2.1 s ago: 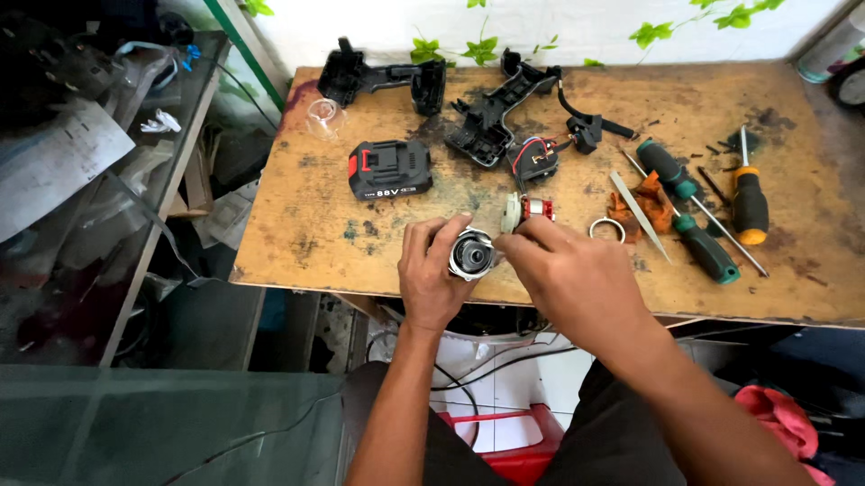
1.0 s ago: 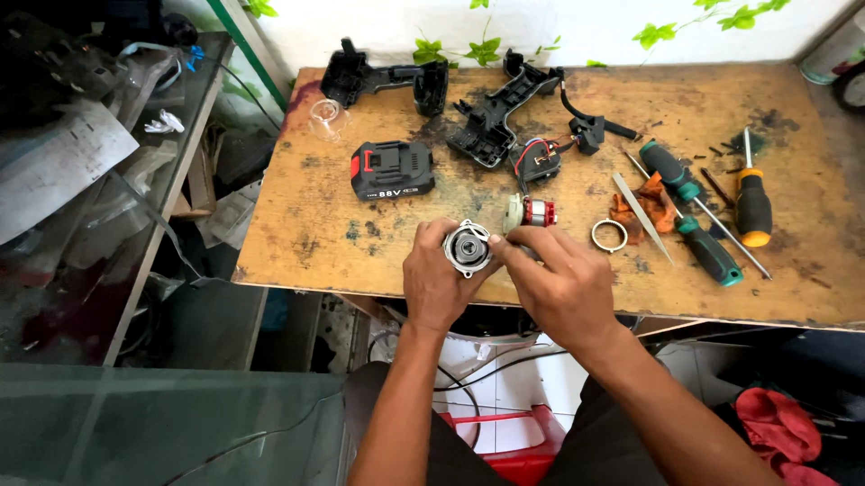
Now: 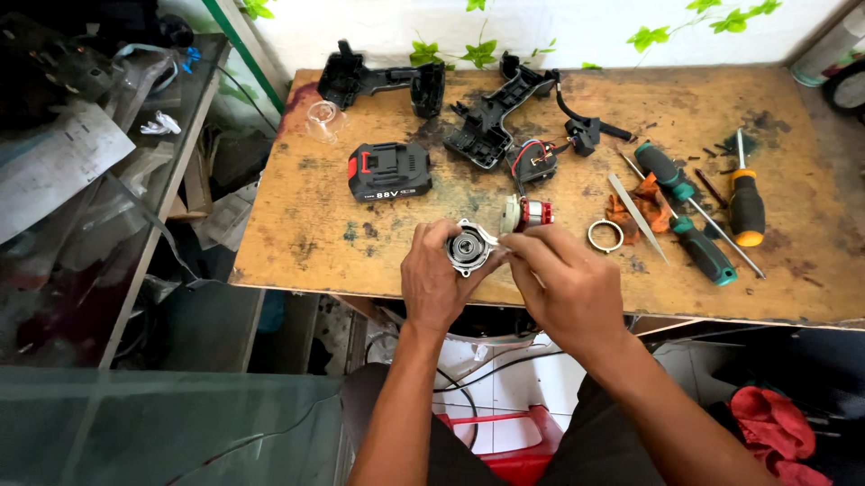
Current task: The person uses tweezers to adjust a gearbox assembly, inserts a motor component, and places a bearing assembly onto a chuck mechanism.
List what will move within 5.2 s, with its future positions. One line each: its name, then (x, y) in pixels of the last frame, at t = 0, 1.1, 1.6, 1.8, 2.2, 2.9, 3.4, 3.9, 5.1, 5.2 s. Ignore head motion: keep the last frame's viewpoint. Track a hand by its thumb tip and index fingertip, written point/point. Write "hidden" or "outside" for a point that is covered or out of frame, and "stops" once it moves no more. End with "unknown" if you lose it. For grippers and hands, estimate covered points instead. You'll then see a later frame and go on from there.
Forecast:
silver metal gearbox housing: (468, 248) (443, 246) (483, 245) (472, 252) stops
curved-tip metal tweezers: (488, 239) (517, 235) (511, 244) (509, 248) (525, 247) (545, 242) (539, 248) (524, 254) (504, 286) (513, 279)
left hand: (499, 253)/(457, 233) (469, 257)/(467, 237) (514, 278)/(490, 214) (496, 278)/(480, 217) (501, 261)/(474, 213) (497, 250)/(475, 212) (493, 251)/(475, 212) (490, 252)/(474, 209) (486, 248)/(472, 211) (490, 259)/(472, 211)
right hand: (515, 248)/(503, 243) (486, 276)/(490, 214) (482, 276)/(497, 222) (477, 274)/(491, 231) (491, 264)/(494, 239) (491, 253)/(499, 238) (493, 258)/(499, 240) (490, 264)/(500, 241) (487, 266)/(492, 246) (489, 267)/(500, 240)

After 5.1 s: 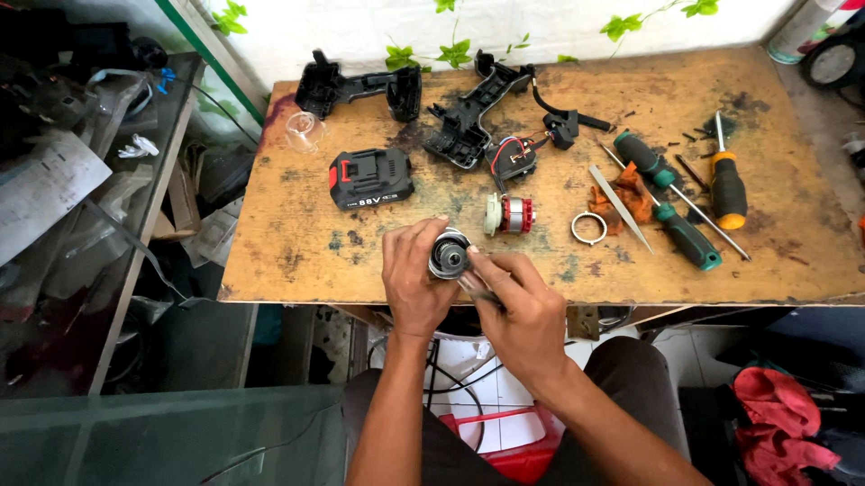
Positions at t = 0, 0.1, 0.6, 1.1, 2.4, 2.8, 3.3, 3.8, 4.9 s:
silver metal gearbox housing: (450, 255) (451, 254) (428, 249) (428, 247) (443, 229) stops
red and silver motor with white collar and wiring: (510, 215) (510, 215) (510, 215) (510, 215) (505, 217) (531, 203) (545, 204) (530, 216) (520, 223)
curved-tip metal tweezers: (481, 292) (490, 285) (543, 233) (546, 194) (583, 207) stops
left hand: (466, 254)/(446, 219) (471, 264)/(447, 219) (465, 245)/(419, 212) (464, 245)/(426, 215) (476, 239)/(449, 196) (474, 239)/(449, 196) (474, 240)/(448, 197) (476, 241)/(451, 199) (475, 243)/(453, 204)
right hand: (464, 273)/(468, 253) (466, 274)/(475, 247) (543, 239)/(537, 202) (556, 208)/(549, 185) (502, 242)/(502, 195) (526, 231)/(540, 180) (534, 231)/(556, 182) (528, 238)/(544, 192) (521, 240)/(525, 203)

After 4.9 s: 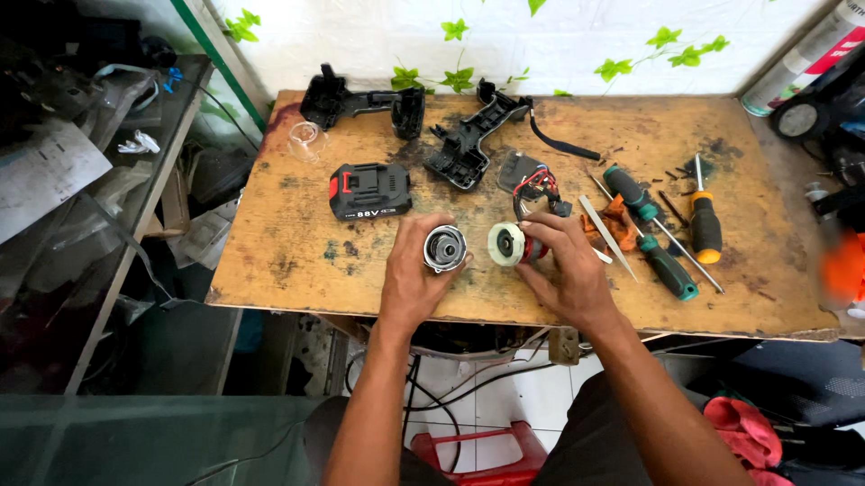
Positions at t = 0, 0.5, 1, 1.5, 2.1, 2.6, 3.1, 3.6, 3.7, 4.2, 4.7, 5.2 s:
silver metal gearbox housing: (445, 248) (446, 246) (456, 251) (456, 256) (453, 258) (449, 256) (453, 263) (456, 267) (456, 267) (455, 267) (455, 267) (454, 274)
red and silver motor with white collar and wiring: (515, 244) (516, 244) (508, 244) (491, 249) (486, 250) (485, 247) (494, 256) (491, 259) (491, 259) (496, 257) (488, 258) (491, 264)
left hand: (470, 260)/(452, 221) (471, 259)/(451, 219) (465, 273)/(453, 226) (467, 278)/(458, 229) (465, 281)/(455, 228) (464, 279)/(448, 228) (471, 285)/(456, 238) (477, 294)/(460, 244) (479, 295)/(461, 246) (479, 295)/(458, 246) (479, 297)/(457, 248) (484, 305)/(462, 255)
right hand: (515, 261)/(521, 225) (514, 261)/(523, 225) (513, 259)/(509, 223) (498, 259)/(474, 230) (490, 263)/(463, 236) (479, 272)/(451, 225) (482, 283)/(460, 240) (477, 284)/(456, 246) (479, 283)/(456, 247) (483, 286)/(469, 241) (470, 287)/(458, 244) (476, 294)/(455, 256)

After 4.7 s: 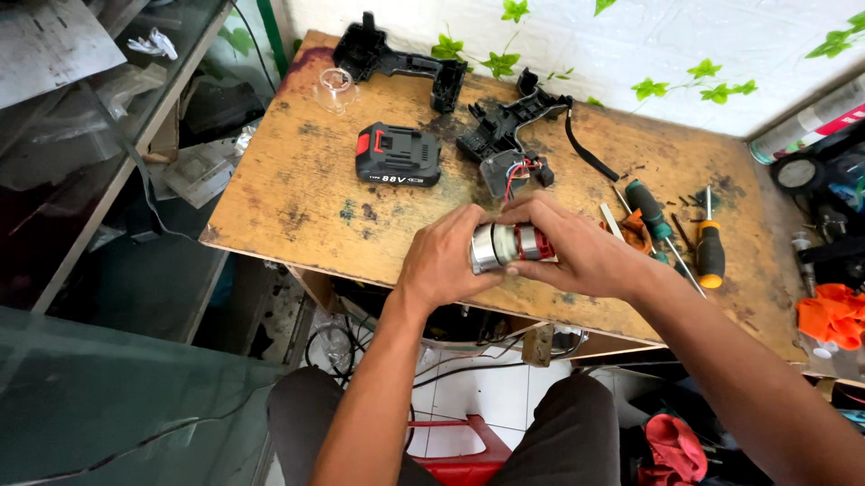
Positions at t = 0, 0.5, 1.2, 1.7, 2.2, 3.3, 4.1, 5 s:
silver metal gearbox housing: (484, 247) (483, 254) (485, 255) (485, 254) (498, 247) (493, 250) (491, 253) (502, 225)
red and silver motor with white collar and wiring: (524, 243) (525, 249) (523, 249) (523, 250) (538, 253) (542, 259) (536, 257) (552, 235)
left hand: (502, 281)/(490, 228) (511, 289)/(493, 236) (510, 288)/(490, 235) (507, 286)/(489, 232) (500, 272)/(502, 209) (504, 278)/(512, 229) (501, 285)/(507, 233) (532, 260)/(501, 197)
right hand: (506, 268)/(501, 222) (512, 276)/(497, 234) (505, 277)/(501, 236) (503, 277)/(500, 236) (508, 274)/(525, 227) (518, 278)/(523, 234) (515, 278)/(523, 235) (532, 257)/(537, 212)

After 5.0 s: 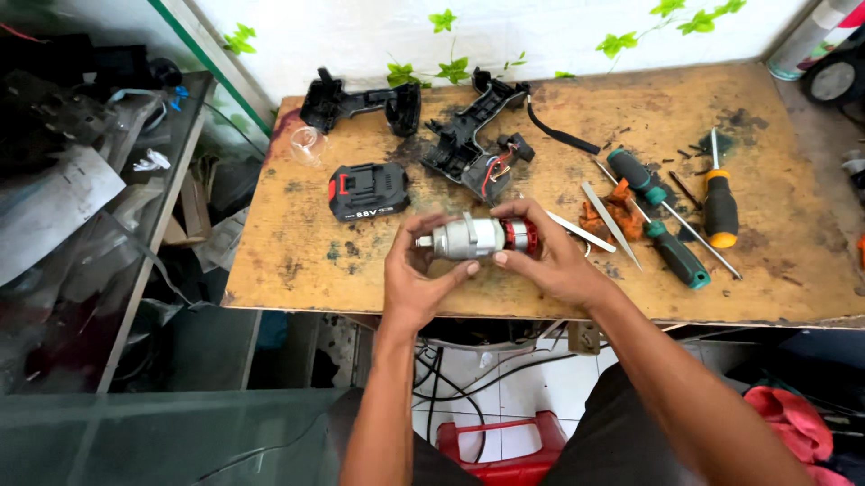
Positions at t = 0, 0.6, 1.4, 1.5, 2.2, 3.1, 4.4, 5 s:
silver metal gearbox housing: (457, 239) (465, 243) (469, 242) (469, 242) (467, 242) (475, 251) stops
red and silver motor with white collar and wiring: (514, 235) (521, 235) (521, 236) (521, 236) (521, 235) (530, 245) stops
left hand: (488, 267)/(447, 213) (427, 247)/(437, 253) (427, 250)/(435, 250) (426, 249)/(435, 253) (425, 253)/(429, 244) (433, 260)/(436, 245) (440, 265)/(441, 261) (427, 246)/(437, 287)

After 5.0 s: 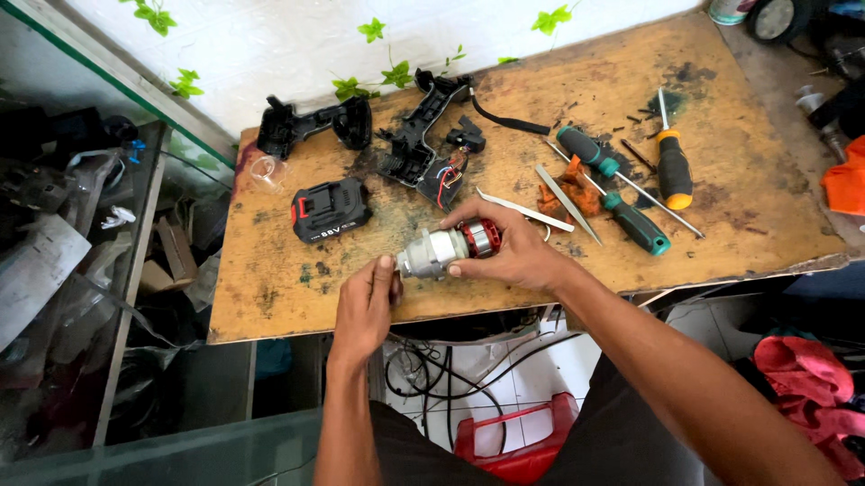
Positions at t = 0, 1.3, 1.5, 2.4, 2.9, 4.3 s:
red and silver motor with white collar and wiring: (477, 239) (453, 256) (452, 261) (456, 262) (478, 247) (477, 232)
left hand: (379, 257)/(397, 295) (447, 289)/(425, 244) (447, 292)/(422, 243) (448, 296)/(422, 243) (415, 283)/(396, 246) (415, 278)/(412, 252)
right hand: (449, 276)/(444, 228) (435, 287)/(429, 234) (436, 291)/(431, 239) (429, 301)/(421, 236) (445, 285)/(443, 235) (444, 276)/(474, 202)

